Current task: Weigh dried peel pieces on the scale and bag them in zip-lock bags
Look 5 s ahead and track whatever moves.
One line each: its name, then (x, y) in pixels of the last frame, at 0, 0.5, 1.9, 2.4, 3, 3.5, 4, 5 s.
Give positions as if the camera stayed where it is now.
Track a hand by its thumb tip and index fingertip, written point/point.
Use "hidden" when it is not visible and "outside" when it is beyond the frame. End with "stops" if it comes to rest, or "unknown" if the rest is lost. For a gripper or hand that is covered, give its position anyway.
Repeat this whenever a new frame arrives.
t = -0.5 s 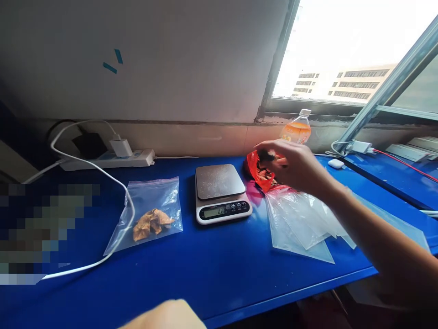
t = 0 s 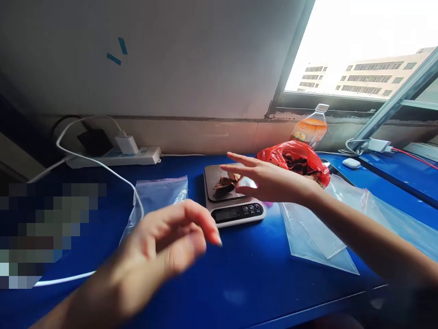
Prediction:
clear zip-lock bag: hidden hidden (327, 218) (256, 272) (265, 283) (266, 288) (267, 292) (249, 308)
right hand: (239, 190)/(222, 170) (287, 165)/(282, 162) (298, 186)/(301, 193) (246, 254)/(247, 262) (239, 230)/(239, 230) (241, 230)/(240, 236) (243, 237)/(240, 241) (253, 279)/(256, 284)

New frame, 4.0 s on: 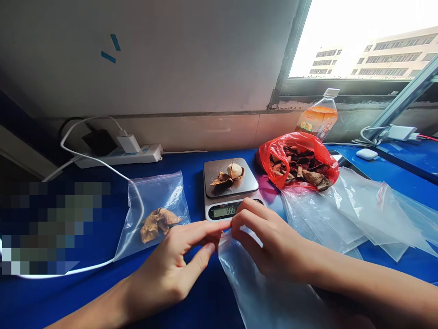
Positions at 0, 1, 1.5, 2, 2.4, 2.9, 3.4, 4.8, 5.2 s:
clear zip-lock bag: (264, 291) (241, 304) (209, 284) (174, 261) (174, 228) (153, 223) (148, 230) (181, 295) (195, 322)
bunch of dried peel pieces: (227, 176) (227, 176) (227, 176) (227, 176) (227, 176) (215, 172) hidden (181, 303) (191, 325)
left hand: (217, 244)/(236, 230) (218, 306)/(222, 284) (191, 214)/(193, 212) (214, 263)/(195, 182) (192, 236)/(186, 166) (189, 209)/(174, 162) (191, 208)/(173, 161) (189, 202)/(186, 209) (204, 225)/(207, 230)
right hand: (238, 234)/(236, 238) (246, 278)/(247, 285) (236, 225)/(253, 237) (191, 248)/(191, 248) (230, 190)/(218, 169) (226, 172)/(211, 172) (175, 194)/(164, 168) (222, 206)/(219, 202) (214, 225)/(216, 230)

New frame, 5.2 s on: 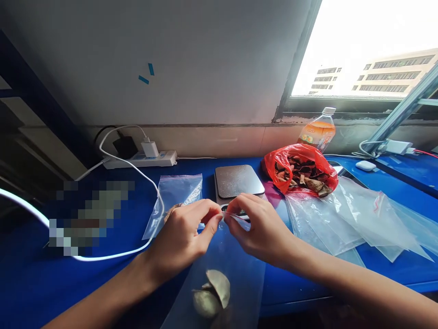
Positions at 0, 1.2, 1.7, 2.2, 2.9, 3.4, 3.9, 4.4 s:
clear zip-lock bag: (222, 279) hidden (161, 189) (160, 198) stops
bunch of dried peel pieces: (214, 294) hidden (160, 199) hidden hidden hidden hidden hidden
orange-brown dried peel piece: hidden hidden hidden hidden hidden (301, 159) (237, 179) (239, 180)
right hand: (228, 219)/(230, 222) (293, 158)/(296, 154) unknown

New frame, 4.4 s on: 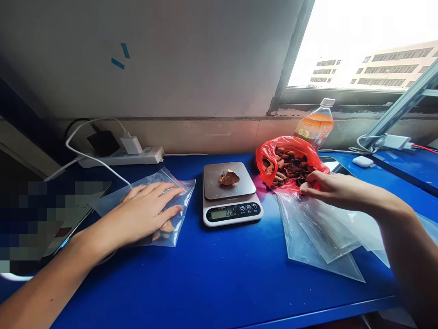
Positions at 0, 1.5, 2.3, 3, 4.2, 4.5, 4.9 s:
dark curled dried peel piece: hidden hidden (282, 155) (254, 171) (241, 177) stops
right hand: (299, 189)/(313, 190) (275, 160)/(276, 165) (285, 162)/(285, 163) (254, 179)/(246, 170) (318, 158)/(317, 150) (318, 155)/(313, 149) (260, 174)/(256, 168)

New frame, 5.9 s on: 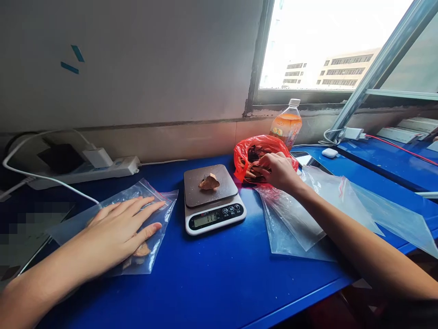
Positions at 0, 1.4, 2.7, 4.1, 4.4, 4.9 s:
left hand: (150, 229)/(160, 204) (157, 221)/(164, 205) (151, 223)/(160, 203) (150, 217)/(159, 203) (150, 217)/(159, 203) (152, 224)/(162, 203)
right hand: (259, 170)/(260, 167) (270, 169)/(269, 172) (257, 174)/(251, 175) (259, 169)/(256, 173) (266, 163)/(264, 169) (267, 165)/(265, 163)

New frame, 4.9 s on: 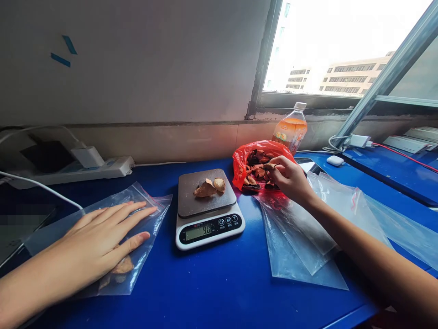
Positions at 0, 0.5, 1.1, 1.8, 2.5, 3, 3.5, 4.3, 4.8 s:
clear zip-lock bag: (407, 233) (407, 233) (407, 233) (407, 233) (407, 233) (407, 233) (407, 233) (407, 233) (429, 241)
small dark dried peel piece: (268, 167) (245, 178) (194, 182) stops
left hand: (140, 233)/(155, 209) (143, 234)/(156, 212) (146, 234)/(156, 211) (148, 215)/(156, 201) (179, 182)/(180, 181) (166, 221)/(173, 217) (164, 233)/(174, 224) (163, 235)/(174, 224) (169, 231)/(179, 221)
right hand: (270, 171)/(267, 169) (253, 171)/(243, 175) (198, 178)/(199, 182) (274, 176)/(269, 178) (273, 178)/(270, 185) (288, 197)/(295, 200) (303, 183)/(300, 182) (265, 171)/(264, 173) (373, 198)/(364, 196)

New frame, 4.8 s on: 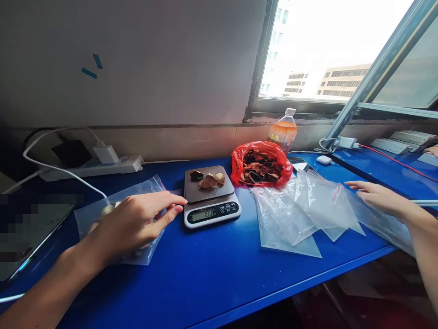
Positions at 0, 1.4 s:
clear zip-lock bag: (385, 219) (230, 264)
left hand: (180, 210)/(186, 204) (195, 221)/(200, 211)
right hand: (350, 190)/(343, 189) (228, 200)/(235, 205)

